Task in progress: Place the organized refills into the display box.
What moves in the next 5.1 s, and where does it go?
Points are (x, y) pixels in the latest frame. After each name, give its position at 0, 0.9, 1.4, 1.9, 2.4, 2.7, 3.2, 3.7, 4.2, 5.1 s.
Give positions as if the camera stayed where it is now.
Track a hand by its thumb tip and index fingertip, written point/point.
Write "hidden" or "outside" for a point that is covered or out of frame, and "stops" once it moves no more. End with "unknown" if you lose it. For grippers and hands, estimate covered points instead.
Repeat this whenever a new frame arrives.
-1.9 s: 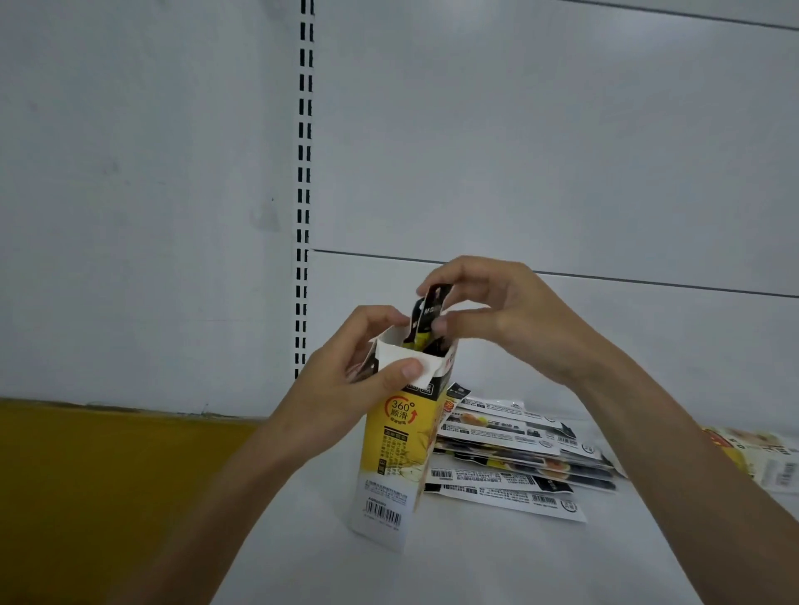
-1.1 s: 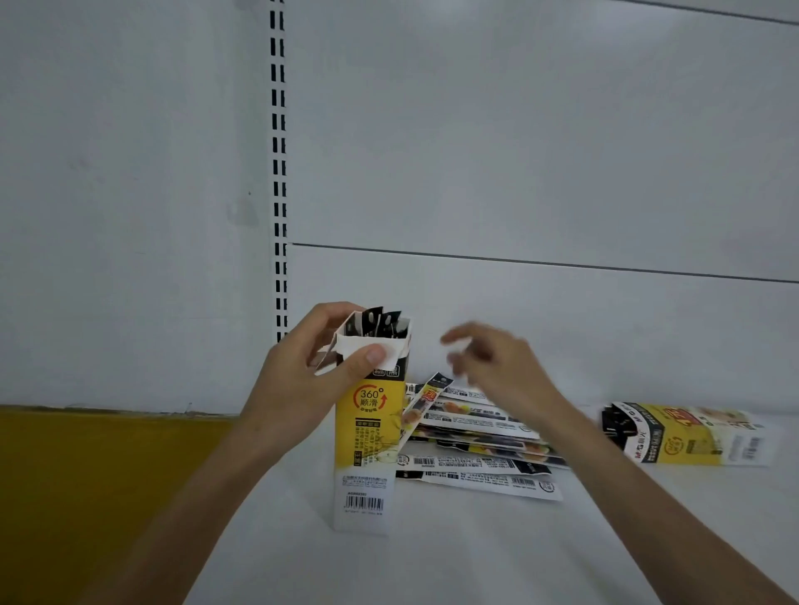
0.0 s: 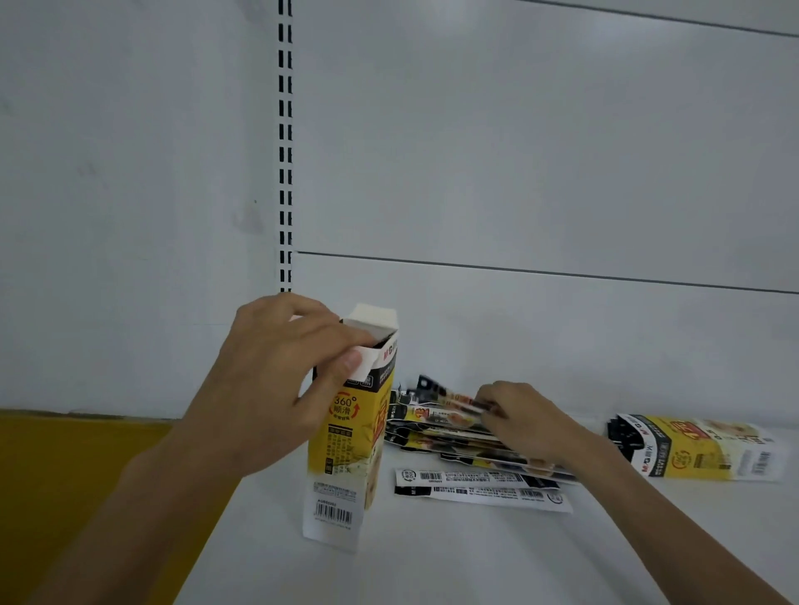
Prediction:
yellow refill display box: (351, 430) (370, 432) (369, 433) (370, 437) (368, 444) (368, 446) (362, 431) (361, 431) (366, 438) (368, 440)
bunch of packaged pen refills: (489, 413) (456, 234) (409, 302) (385, 329) (385, 325) (391, 341) hidden hidden hidden hidden
bunch of packaged pen refills: hidden hidden hidden hidden hidden hidden hidden (473, 452) (486, 420) (445, 214)
left hand: (354, 344)/(377, 332) (407, 382)/(405, 329) (397, 387)/(408, 329) (405, 393)/(429, 342) (398, 390)/(402, 341) (407, 379)/(397, 341) (384, 367)/(374, 326) (383, 366)/(367, 319) (394, 374)/(387, 316) (427, 398)/(376, 326)
right hand: (480, 412)/(477, 420) (438, 224)/(423, 233) (374, 328)/(362, 310) (392, 321)/(375, 316) (385, 336)/(373, 338) (391, 323)/(388, 353) (454, 435)/(444, 416) (461, 462)/(456, 442) (462, 410)/(472, 428) (439, 198)/(416, 205)

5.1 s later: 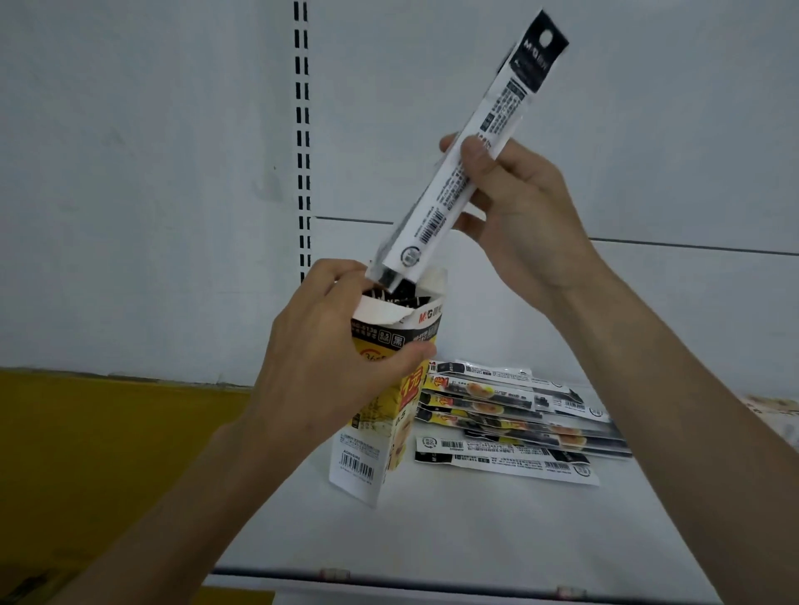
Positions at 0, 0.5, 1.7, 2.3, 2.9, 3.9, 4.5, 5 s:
bunch of packaged pen refills: (464, 160) (414, 224) (400, 289) hidden hidden hidden hidden hidden
bunch of packaged pen refills: hidden hidden hidden (506, 416) (496, 402) (364, 183) (409, 220) (408, 268)
left hand: (443, 350)/(392, 283) (433, 340)/(386, 277) (436, 339)/(407, 258) (421, 328)/(392, 250) (413, 332)/(403, 295) (405, 323)/(406, 278) (413, 321)/(411, 284) (408, 321)/(404, 277)
right hand: (458, 143)/(434, 149) (395, 242)/(379, 240) (418, 281)/(383, 281) (509, 443)/(516, 434) (481, 409)/(486, 406) (362, 248)/(359, 265) (407, 201)/(402, 207) (388, 288)/(385, 292)

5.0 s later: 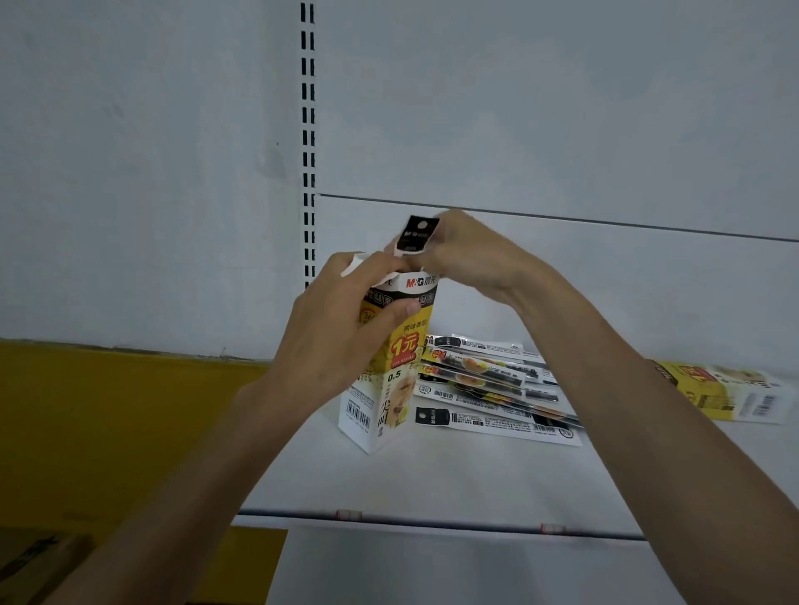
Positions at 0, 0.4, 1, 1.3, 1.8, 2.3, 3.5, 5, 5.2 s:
bunch of packaged pen refills: (413, 244) (391, 252) (386, 253) hidden hidden hidden hidden hidden hidden
bunch of packaged pen refills: hidden hidden hidden hidden (500, 354) (513, 311) (413, 237) hidden hidden
left hand: (415, 293)/(411, 253) (415, 291)/(411, 254) (416, 297)/(404, 255) (396, 324)/(389, 249) (413, 293)/(410, 250) (405, 313)/(428, 246) (418, 310)/(408, 255) (410, 299)/(409, 277) (404, 298)/(400, 282)
right hand: (395, 264)/(391, 267) (407, 259)/(395, 269) (399, 263)/(377, 263) (493, 402)/(484, 379) (490, 339)/(484, 342) (505, 273)/(496, 277) (401, 205)/(415, 188) (484, 355)/(469, 336) (469, 366)/(464, 350)

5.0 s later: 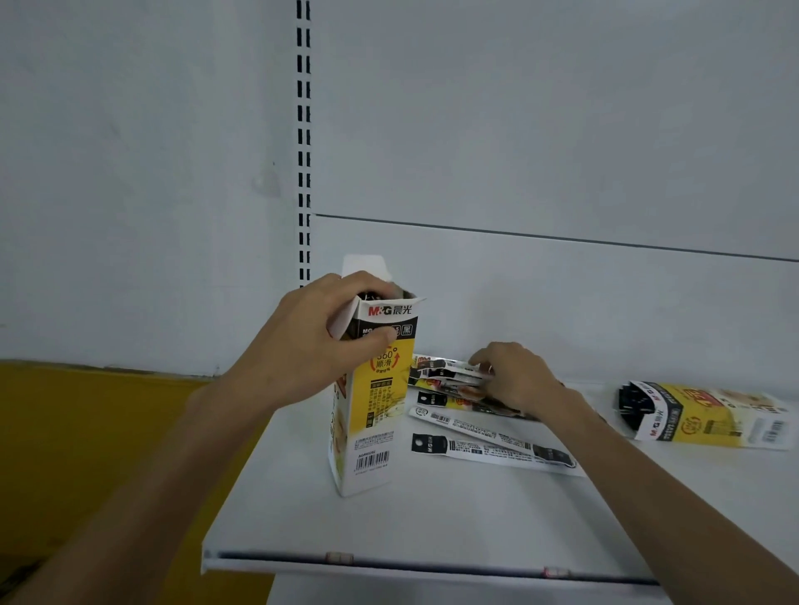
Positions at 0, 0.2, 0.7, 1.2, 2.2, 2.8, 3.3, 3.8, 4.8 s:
yellow refill display box: (372, 390) (372, 392) (373, 393) (370, 392) (371, 386) (386, 391) (624, 334) (744, 465) (697, 404)
bunch of packaged pen refills: (481, 378) (490, 390) (528, 160) (421, 197) (391, 266) (395, 286) hidden hidden hidden
left hand: (404, 328)/(403, 306) (398, 327)/(394, 312) (402, 328)/(388, 316) (408, 326)/(397, 313) (399, 332)/(352, 227) (425, 323)/(385, 223) (667, 268)/(590, 249) (719, 478)/(659, 398) (527, 461)/(526, 442)
right hand: (483, 378)/(467, 357) (467, 390)/(462, 373) (495, 153)/(467, 187) (390, 197)/(394, 244) (384, 257)/(391, 240) (407, 274)/(422, 306) (665, 369)/(621, 324) outside/(777, 402) (558, 409)/(542, 398)

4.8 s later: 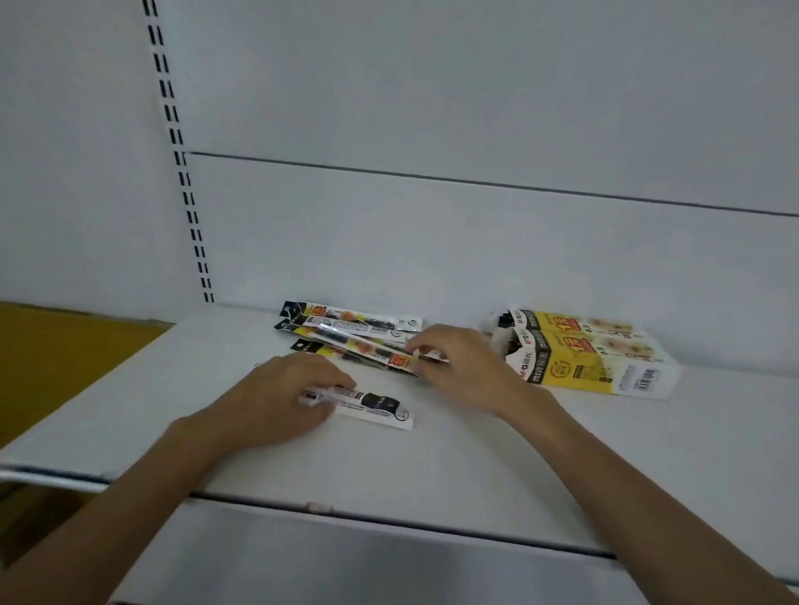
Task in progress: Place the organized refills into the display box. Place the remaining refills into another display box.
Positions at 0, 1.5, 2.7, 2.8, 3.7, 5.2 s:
bunch of packaged pen refills: (381, 351) (344, 283) (259, 342) (331, 337) hidden outside
packaged pen refill: (335, 394) (181, 335) (276, 340) (287, 332) outside outside
packaged pen refill: (337, 409) (337, 409) (282, 353) (283, 341) outside outside
left hand: (341, 405)/(363, 390) (179, 340)/(200, 324) (255, 293)/(278, 319) (264, 285)/(292, 313) outside outside
right hand: (411, 360)/(403, 349) (342, 281)/(358, 276) (257, 342)/(264, 354) (330, 332)/(325, 350) unknown

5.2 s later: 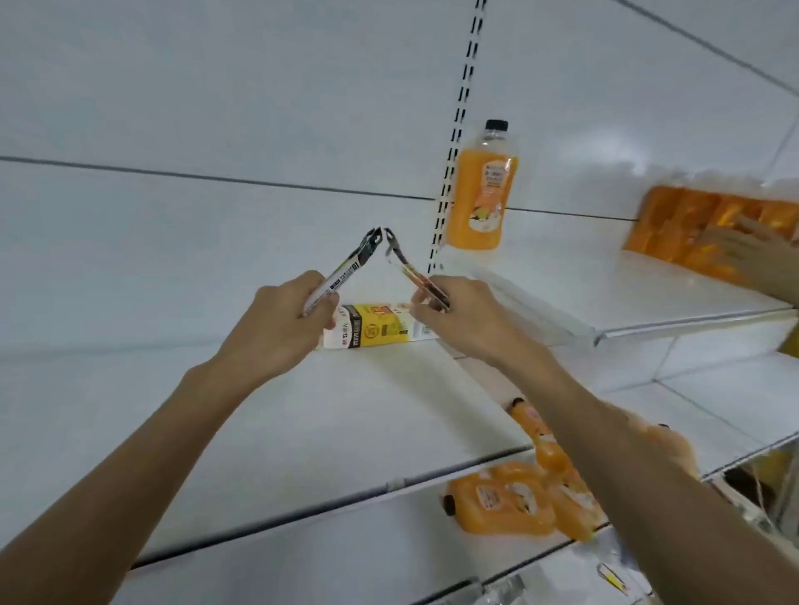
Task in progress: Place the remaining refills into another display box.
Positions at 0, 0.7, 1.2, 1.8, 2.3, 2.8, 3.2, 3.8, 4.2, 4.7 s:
yellow refill display box: (377, 324) (366, 326) (336, 311) (342, 320) (338, 322) (346, 317) (332, 315) (321, 317) (200, 321) outside
bunch of packaged pen refills: (424, 284) (365, 308) (368, 270) (450, 122) (336, 241) (338, 256) (325, 272) hidden hidden hidden
packaged pen refill: (328, 286) (282, 322) (271, 261) (310, 238) (303, 236) (373, 174) (401, 148) hidden hidden hidden
packaged pen refill: (328, 288) (282, 325) (272, 264) (311, 242) (306, 240) (377, 178) (407, 151) hidden hidden hidden
left hand: (333, 288)/(334, 304) (288, 330)/(286, 340) (295, 270)/(291, 251) (348, 270)/(334, 238) (346, 251)/(327, 240) (370, 267)/(331, 256) (351, 284)/(322, 240) (318, 266)/(289, 240) (48, 376)/(23, 361) unknown
right hand: (415, 301)/(415, 305) (368, 326)/(364, 309) (324, 315)/(323, 278) (418, 117)/(394, 137) (344, 193)/(355, 179) (381, 147)/(369, 148) (407, 125)/(392, 113) (303, 349)/(300, 294) (169, 332)/(172, 288) outside

